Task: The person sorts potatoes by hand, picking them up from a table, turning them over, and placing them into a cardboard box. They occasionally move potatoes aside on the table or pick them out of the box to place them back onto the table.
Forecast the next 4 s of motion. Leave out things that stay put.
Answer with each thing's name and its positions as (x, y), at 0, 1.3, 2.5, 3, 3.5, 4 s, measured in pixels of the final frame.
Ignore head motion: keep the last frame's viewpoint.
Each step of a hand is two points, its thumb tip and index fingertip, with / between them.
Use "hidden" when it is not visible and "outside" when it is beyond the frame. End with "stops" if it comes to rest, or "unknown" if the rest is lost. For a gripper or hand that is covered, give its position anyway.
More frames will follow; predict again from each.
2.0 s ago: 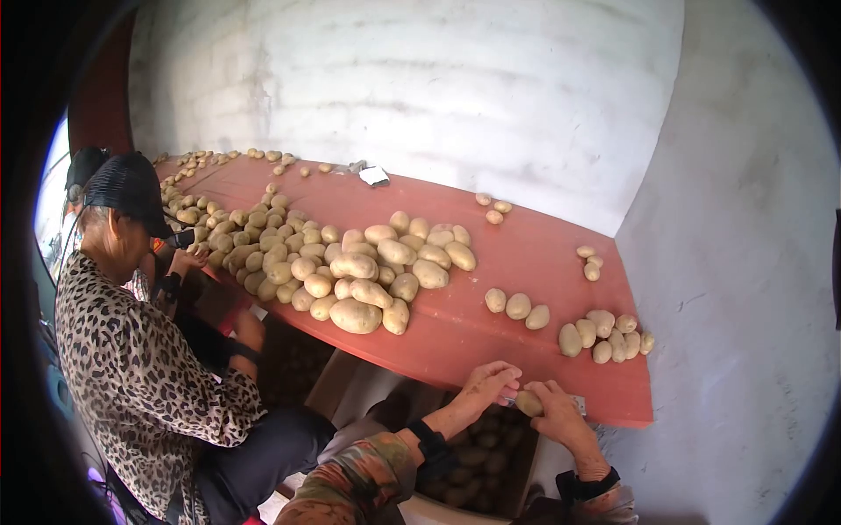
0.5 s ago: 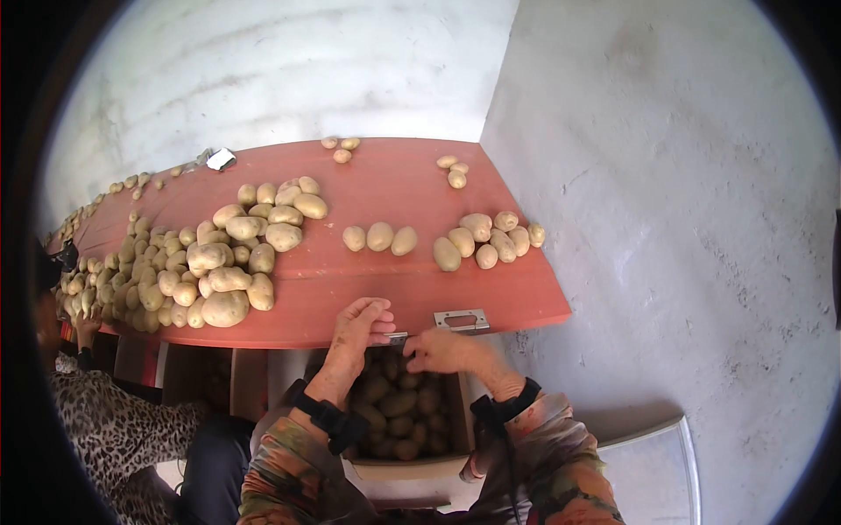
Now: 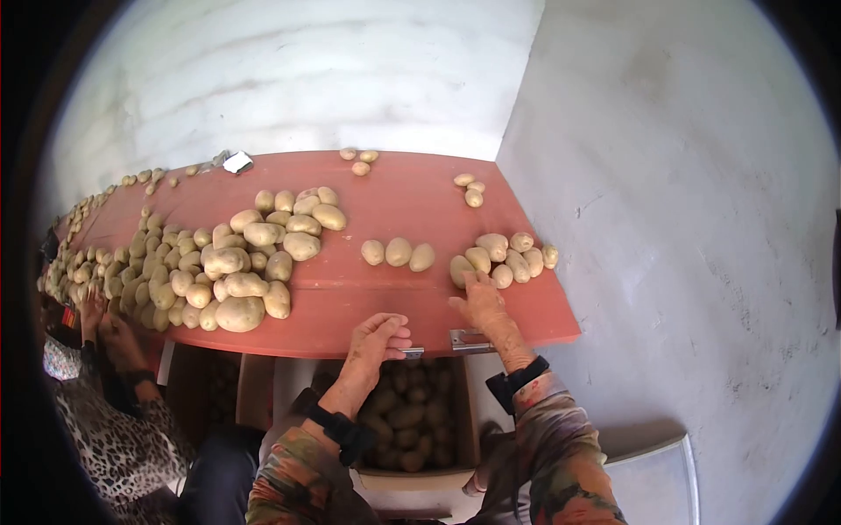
oblong yellow potato: (478, 260) (472, 257) (471, 291) (434, 364) (421, 390) hidden
left hand: (395, 319)/(405, 321) (410, 322)/(419, 324) (418, 326)/(426, 327) (405, 321)/(408, 317) stops
right hand: (453, 302)/(464, 272) (459, 291)/(462, 271) (471, 295)/(471, 284) (437, 381)/(428, 363) (428, 404)/(422, 387) (437, 382)/(432, 373)

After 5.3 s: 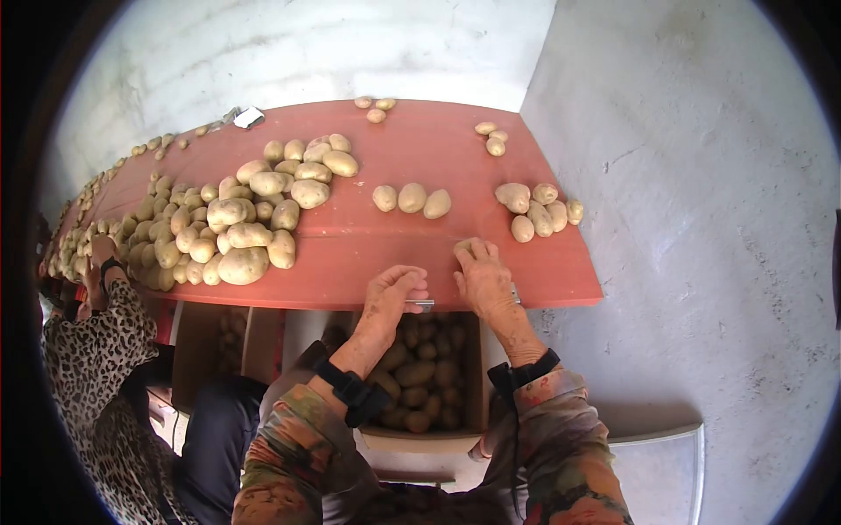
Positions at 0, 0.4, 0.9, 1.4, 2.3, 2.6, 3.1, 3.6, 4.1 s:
tapered yellow potato: (465, 251) (460, 247) (431, 296) hidden hidden hidden hidden hidden hidden
plump oval potato: (411, 198) (411, 198) (411, 198) (411, 198) (411, 198) (411, 198) (411, 198) (409, 195) (441, 249)
left hand: (414, 273)/(424, 273) (401, 268)/(410, 270) (398, 264)/(407, 266) (408, 268)/(417, 270) (411, 266)/(420, 269) (398, 263)/(408, 263) (396, 264)/(407, 263) (396, 267)/(406, 265) (400, 270)/(409, 270)
right hand: (460, 274)/(458, 251) (457, 269)/(453, 240) (424, 283)/(432, 281) (428, 355)/(424, 340) (432, 350)/(431, 334) (427, 300)/(434, 295) (410, 213)/(416, 185) (400, 211)/(415, 183) (437, 269)/(444, 234)

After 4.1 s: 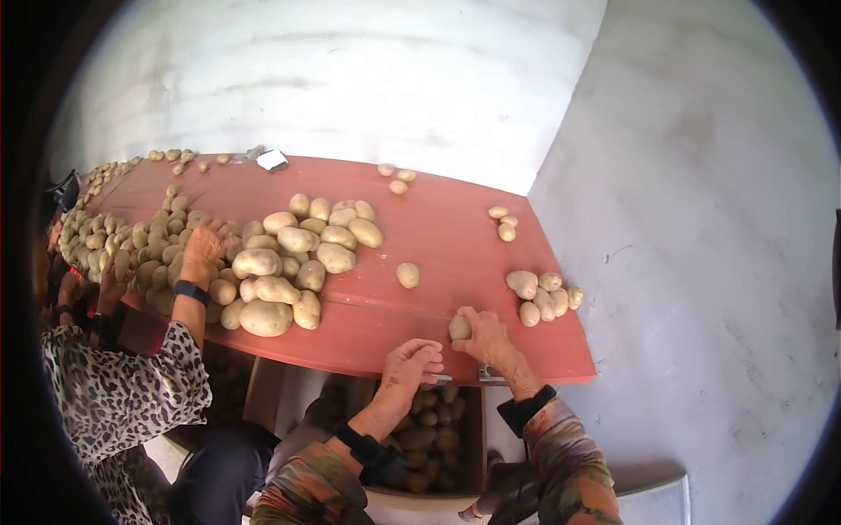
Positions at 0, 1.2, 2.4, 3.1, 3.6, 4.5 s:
plump oval potato: (460, 328) (455, 344) (430, 361) (456, 373) (463, 398) (449, 418)
oval tan potato: hidden (477, 338) (463, 390) hidden hidden hidden
left hand: (432, 346)/(439, 347) (450, 346)/(442, 339) (435, 340)/(432, 339) (469, 355)/(463, 354) (487, 380)/(480, 383) (476, 416)/(470, 412)
right hand: (456, 346)/(464, 315) (461, 352)/(470, 330) (460, 388)/(451, 378) (484, 429)/(479, 417) (488, 419)/(486, 409) (477, 414)/(475, 401)

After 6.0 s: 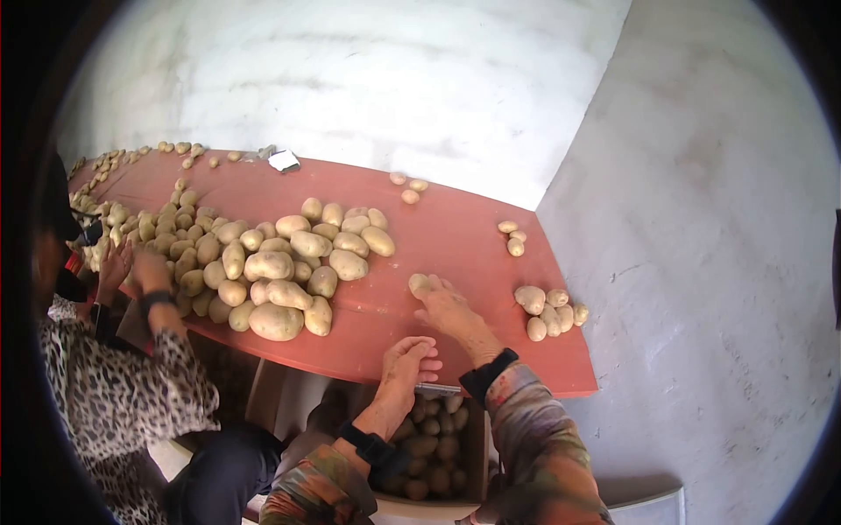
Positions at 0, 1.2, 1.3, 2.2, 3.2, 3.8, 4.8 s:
small round potato: (420, 285) (458, 386) (454, 403) hidden hidden hidden hidden
large pinkish potato: (530, 299) (530, 299) (530, 299) (530, 299) (530, 299) (519, 308) (494, 327)
blemished tan potato: (557, 298) (557, 298) (557, 298) (557, 298) hidden (542, 307) (519, 325)
left hand: (425, 343)/(433, 341) (435, 349)/(442, 347) (439, 350)/(446, 348) (455, 354)/(460, 355) (446, 349)/(453, 349) (460, 357)/(467, 358) (476, 365)/(481, 366)
right hand: (420, 313)/(420, 294) (459, 388)/(461, 374) (455, 412)/(454, 398) (463, 409)/(465, 394) (533, 301)/(548, 285) (525, 319)/(532, 302) (496, 344)/(517, 317)

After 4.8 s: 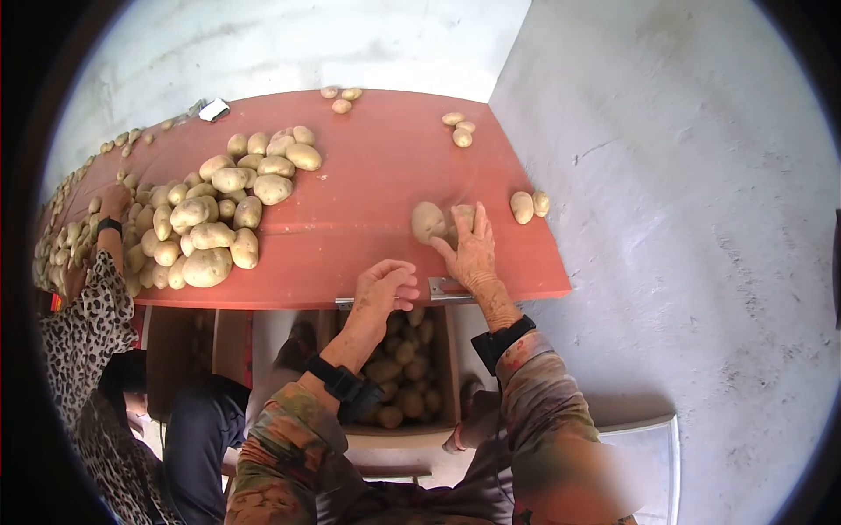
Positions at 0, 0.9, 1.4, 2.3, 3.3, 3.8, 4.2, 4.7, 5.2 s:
large pinkish potato: (428, 222) (409, 227) stops
small egg-shaped potato: hidden (449, 267) (449, 267) (449, 267) (449, 267) (440, 266) (422, 306) hidden hidden
long pale potato: hidden (471, 249) (470, 269) (470, 269) (470, 269) (470, 269) (470, 269) (470, 269) (469, 261)
blemished tan potato: (461, 217) (487, 231) (489, 247) (468, 239) hidden hidden hidden hidden hidden
left hand: (404, 268)/(412, 269) (413, 271)/(420, 271) (396, 265)/(405, 265) (381, 263)/(391, 262) stops
right hand: (435, 241)/(457, 208) (472, 253)/(497, 215) (470, 259)/(496, 226) (493, 230)/(486, 221) (460, 268)/(463, 257) (441, 277)/(439, 253) (424, 315)/(418, 290) (435, 348)/(427, 334) (459, 277)/(466, 250)

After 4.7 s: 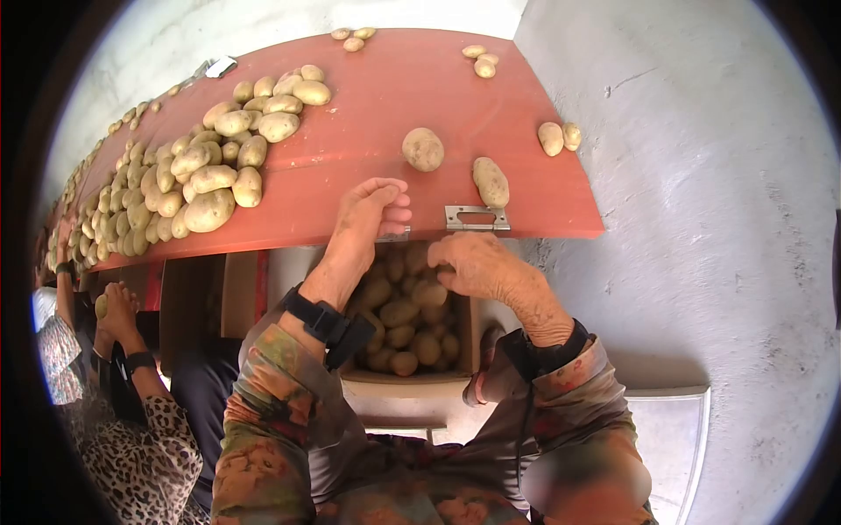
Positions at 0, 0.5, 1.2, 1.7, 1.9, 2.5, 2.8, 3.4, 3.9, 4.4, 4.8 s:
large pinkish potato: (423, 148) (423, 148) (423, 148) (423, 148) (423, 148) (423, 148) (421, 148) (396, 148) (374, 164) (388, 172) (399, 231)
long pale potato: (490, 182) (488, 181) (452, 207) (416, 310) hidden hidden hidden hidden hidden hidden hidden
left hand: (391, 187)/(402, 187) (392, 189)/(405, 188) (391, 186)/(404, 185) (393, 187)/(404, 187) (392, 186)/(404, 186) (382, 189)/(393, 187) (371, 190)/(383, 189) (349, 186)/(361, 186) stops
right hand: (449, 284)/(440, 267) (480, 205)/(487, 175) (463, 198)/(460, 185) (424, 315)/(418, 302) (419, 309)/(412, 294) (429, 190)/(429, 179) (419, 178)/(422, 149) (393, 168)/(398, 132) (381, 194)/(367, 169) (388, 197)/(377, 180) (406, 251)/(389, 234)

